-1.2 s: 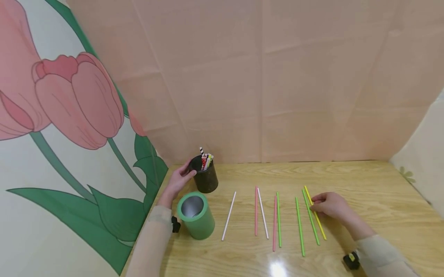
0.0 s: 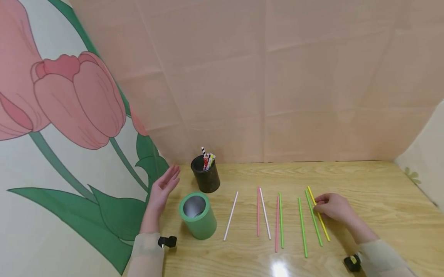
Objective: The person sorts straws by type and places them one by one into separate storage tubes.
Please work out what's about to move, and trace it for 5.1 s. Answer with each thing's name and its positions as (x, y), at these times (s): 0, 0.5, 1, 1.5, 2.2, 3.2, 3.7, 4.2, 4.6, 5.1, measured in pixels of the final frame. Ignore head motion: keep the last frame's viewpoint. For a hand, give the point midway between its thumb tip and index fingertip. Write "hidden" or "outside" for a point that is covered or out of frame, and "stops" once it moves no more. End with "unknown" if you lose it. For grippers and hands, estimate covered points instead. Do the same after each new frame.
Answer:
yellow straw: (319, 214) (319, 213) (320, 211) (321, 208) (322, 195) (272, 172) (228, 177) (210, 187) (205, 202) (205, 202)
left hand: (184, 173) (189, 192) (195, 197) (194, 203) (196, 204) stops
right hand: (325, 206) (325, 205) (326, 202) (327, 199) (331, 187) (283, 166) (239, 173) (219, 184) (223, 184) (251, 181)

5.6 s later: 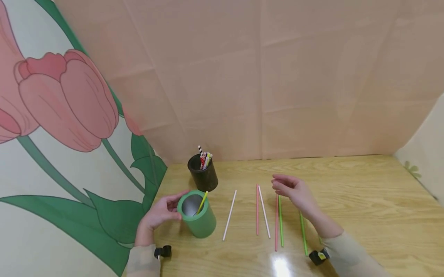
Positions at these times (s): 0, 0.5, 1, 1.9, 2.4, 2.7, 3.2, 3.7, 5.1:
right hand: (282, 180) (302, 186) (313, 193) (320, 202) (317, 204) (318, 205) (319, 205) (320, 207) (324, 197)

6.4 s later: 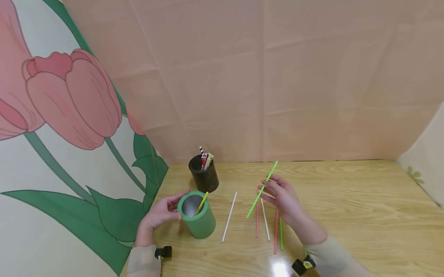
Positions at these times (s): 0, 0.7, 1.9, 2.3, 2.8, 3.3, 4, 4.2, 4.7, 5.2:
green straw: (262, 189) (229, 184) (201, 194) stops
green straw: (305, 252) (305, 252) (305, 252) (305, 252) (305, 252) (305, 252) (305, 252) (305, 252) (293, 234) (296, 235)
right hand: (273, 181) (242, 180) (209, 180) (211, 179) (230, 176) (269, 185) (304, 202) (307, 206) (308, 212) (308, 215)

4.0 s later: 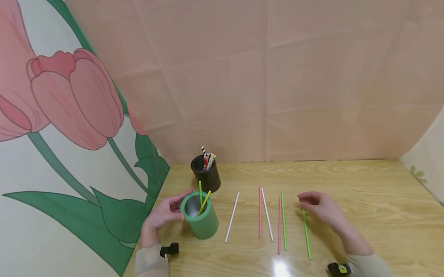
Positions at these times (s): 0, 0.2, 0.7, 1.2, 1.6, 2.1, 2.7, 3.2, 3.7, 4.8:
green straw: (306, 230) (306, 230) (306, 231) (308, 231) (310, 230) (311, 230) (312, 230) (314, 225) (315, 224) (300, 205)
right hand: (307, 201) (310, 205) (311, 212) (311, 214) (313, 215) (313, 215) (315, 214) (317, 210) (316, 209) (306, 187)

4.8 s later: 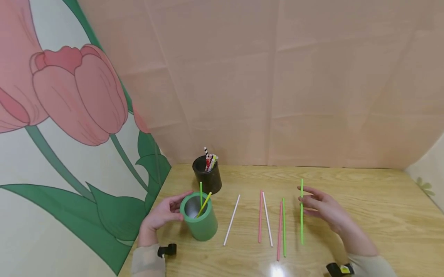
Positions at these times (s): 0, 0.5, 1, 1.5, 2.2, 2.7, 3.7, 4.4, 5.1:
green straw: (302, 212) (291, 198) (276, 191) (250, 189) (227, 187) (216, 195) (205, 206) stops
right hand: (308, 193) (303, 183) (289, 178) (265, 177) (242, 180) (230, 188) (226, 190) (243, 187) (288, 207)

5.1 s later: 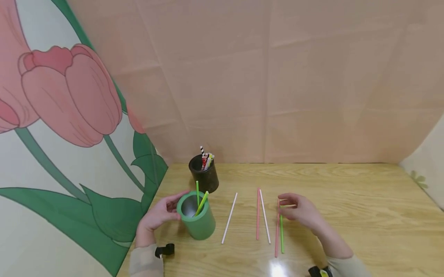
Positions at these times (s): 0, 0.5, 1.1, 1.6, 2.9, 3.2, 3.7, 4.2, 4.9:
green straw: (282, 229) (282, 229) (283, 224) (289, 222) (298, 219) (297, 218) (298, 215) (295, 204) (284, 199)
right hand: (286, 204) (290, 212) (289, 214) (295, 214) (302, 210) (302, 209) (302, 205) (300, 198) (289, 194)

